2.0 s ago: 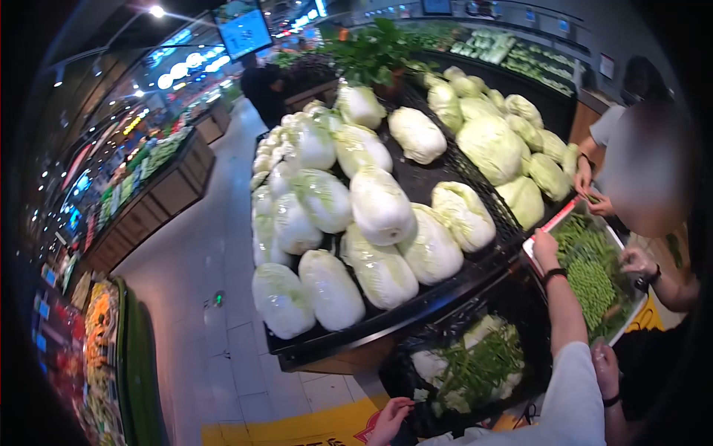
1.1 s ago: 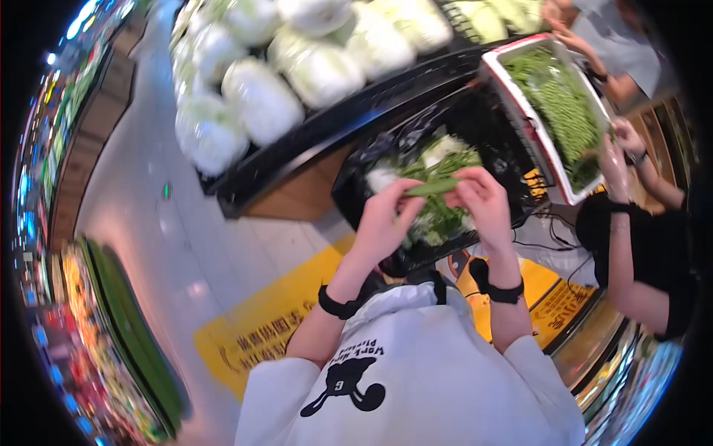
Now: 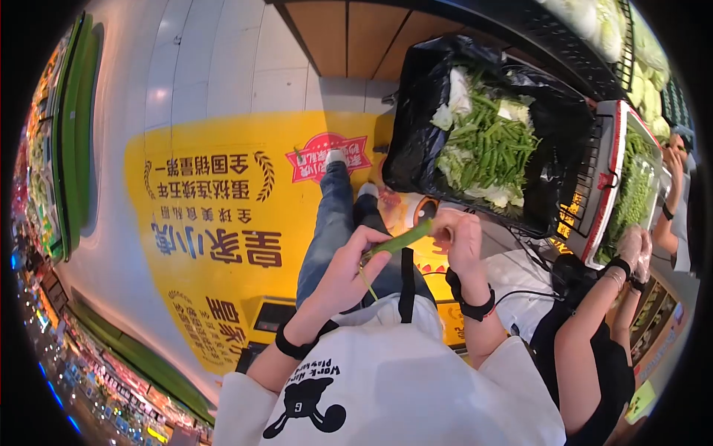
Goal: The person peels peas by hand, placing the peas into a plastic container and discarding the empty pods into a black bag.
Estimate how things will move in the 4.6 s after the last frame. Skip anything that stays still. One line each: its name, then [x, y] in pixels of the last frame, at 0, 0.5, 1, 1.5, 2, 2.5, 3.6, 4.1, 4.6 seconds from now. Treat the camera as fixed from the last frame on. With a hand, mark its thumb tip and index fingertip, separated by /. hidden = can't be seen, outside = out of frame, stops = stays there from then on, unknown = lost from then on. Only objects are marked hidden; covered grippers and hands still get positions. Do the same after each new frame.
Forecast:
green pea pod: [402, 239] [242, 202] [225, 257] [223, 245] [214, 220] [452, 377] [581, 304] [578, 240] [554, 228]
green pea pod: [297, 153] [297, 153] [297, 153] [284, 160] [221, 164] [443, 243] [588, 296] [574, 252] [559, 243]
left hand: [386, 258]/[385, 245] [238, 213]/[240, 203] [223, 261]/[223, 258] [227, 253]/[227, 251] [215, 253]/[214, 239] [417, 387]/[437, 388] [569, 304]/[575, 299] [592, 214]/[564, 231] [554, 225]/[555, 212]
right hand: [462, 215]/[435, 237] [305, 167]/[306, 167] [293, 163]/[298, 160] [281, 160]/[284, 160] [215, 174]/[222, 164] [455, 259]/[469, 249] [594, 302]/[588, 290] [584, 241]/[575, 231] [566, 224]/[547, 234]

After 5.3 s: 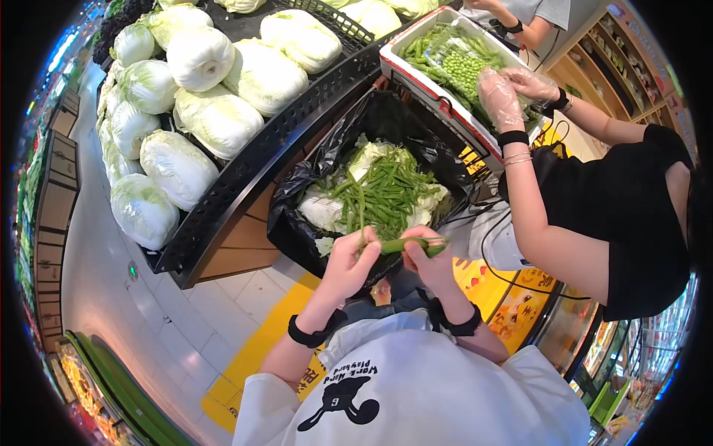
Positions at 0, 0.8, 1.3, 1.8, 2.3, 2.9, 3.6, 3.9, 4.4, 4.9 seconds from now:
green pea pod: [399, 244] [372, 238] [386, 215] [422, 205] [397, 225] [385, 235] [383, 243] [383, 240] [373, 223] [371, 211]
green pea pod: [436, 249] [396, 252] [417, 221] [459, 211] [421, 218] [404, 225] [403, 236] [400, 240] [397, 215] hidden
left hand: [381, 244]/[372, 253] [357, 241]/[344, 248] [390, 264]/[378, 266] [364, 227]/[360, 216] [375, 243]/[379, 232] [369, 255]/[370, 242] [368, 260]/[367, 252] [371, 262]/[370, 254] [361, 225]/[370, 219] [364, 210]/[370, 196]
right hand: [404, 241]/[402, 243] [377, 243]/[377, 238] [396, 210]/[377, 213] [436, 204]/[432, 204] [399, 221]/[392, 223] [384, 228]/[381, 236] [382, 240]/[377, 241] [380, 243]/[376, 243] [379, 214]/[372, 217] [373, 208]/[379, 182]

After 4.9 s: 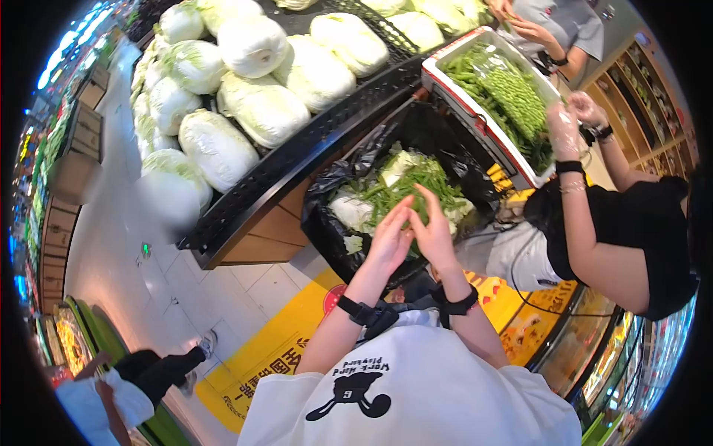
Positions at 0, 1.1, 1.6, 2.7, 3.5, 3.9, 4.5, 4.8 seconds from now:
green pea pod: [410, 212] hidden [428, 228] [420, 221] hidden hidden hidden hidden
green pea pod: hidden hidden [449, 217] [443, 217] [473, 231] [494, 235] [456, 219] [448, 228]
left hand: [403, 210]/[409, 199] [416, 210]/[421, 211] [430, 223]/[434, 222] [404, 221]/[407, 217] [388, 166]/[397, 160] [509, 45]/[508, 64] [456, 214]/[441, 215] [418, 236]/[416, 243]
right hand: [414, 208]/[422, 185] [427, 211]/[434, 212] [439, 225]/[432, 216] [431, 222]/[431, 216] [466, 231]/[461, 222] [488, 235]/[482, 229] [456, 223]/[457, 224] [422, 248]/[426, 241]

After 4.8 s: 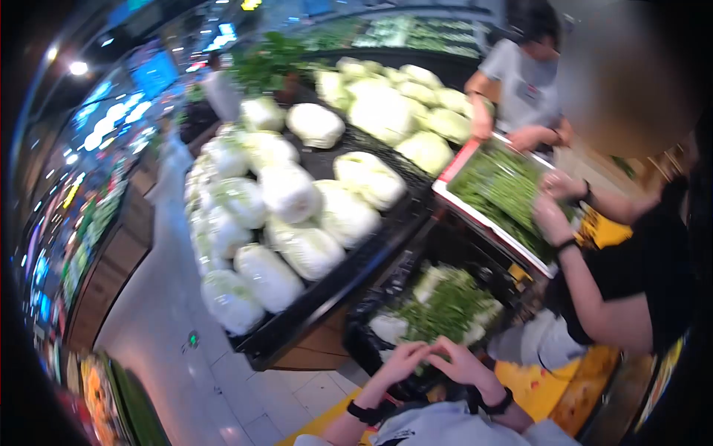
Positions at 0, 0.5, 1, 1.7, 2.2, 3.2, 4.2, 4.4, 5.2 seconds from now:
green pea pod: [454, 340] [441, 355] [426, 370] [434, 355] [462, 330] [431, 334] [424, 336] stops
left hand: [428, 350]/[429, 354] [415, 370]/[410, 378] [419, 364]/[418, 362] [427, 349]/[425, 358] [441, 359]/[436, 363] [421, 326]/[421, 343] [419, 327]/[424, 316] [415, 320]/[420, 311] [417, 323]/[424, 317]
right hand: [430, 359]/[434, 353] [419, 375]/[424, 372] [431, 367]/[426, 377] [442, 352]/[436, 350] [471, 320]/[457, 323] [440, 322]/[437, 328] [430, 327]/[422, 331] [428, 322]/[424, 323] [430, 330]/[431, 333]

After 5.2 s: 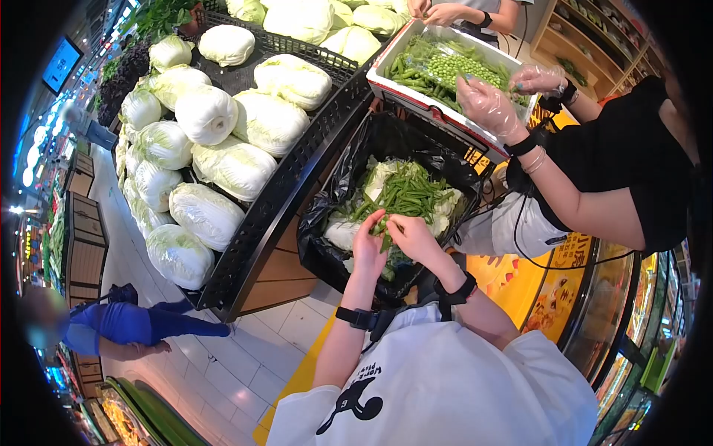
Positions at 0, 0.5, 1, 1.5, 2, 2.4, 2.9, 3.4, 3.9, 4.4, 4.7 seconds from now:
green pea pod: [382, 227] [390, 224] [391, 224] [381, 234] [379, 240] [397, 234] hidden hidden hidden hidden hidden
left hand: [373, 218]/[380, 210] [379, 223]/[385, 209] [364, 227]/[376, 223] [388, 236]/[390, 234] [391, 247]/[391, 246] [361, 239]/[367, 251] [367, 191]/[372, 196] [432, 32]/[434, 40] [424, 92]/[415, 75] [431, 93]/[416, 73] [430, 96]/[418, 75]
right hand: [390, 223]/[391, 226] [398, 220]/[400, 226] [405, 219]/[405, 228] [396, 230]/[398, 240] [396, 235]/[396, 243] [404, 218]/[402, 230] [411, 233]/[408, 233] [443, 229]/[436, 225] [461, 230]/[455, 227] [459, 233]/[453, 229] [455, 231]/[448, 227]

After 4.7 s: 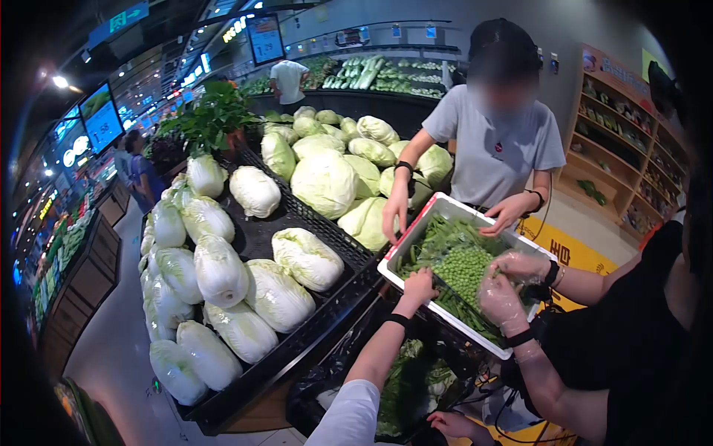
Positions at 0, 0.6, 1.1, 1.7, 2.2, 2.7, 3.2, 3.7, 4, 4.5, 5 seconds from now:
bunch of green pea pods: hidden [426, 270] [414, 271] [391, 286] [355, 353] [342, 423] outside [352, 442] [379, 431] outside outside
left hand: [435, 295]/[428, 270] [432, 279]/[429, 271] [420, 277]/[416, 272] [384, 279]/[385, 278] [352, 353]/[350, 354] [356, 439]/[356, 430] outside/[341, 441] outside outside [325, 445]/[326, 441] outside
right hand: [432, 425]/[428, 420] [439, 425]/[435, 420] [437, 427]/[434, 422] [425, 435]/[422, 430] [394, 415]/[389, 404] [361, 409]/[341, 412] [342, 423]/[328, 428] [354, 430]/[352, 427] [386, 424]/[390, 419] [352, 445]/[349, 442] outside

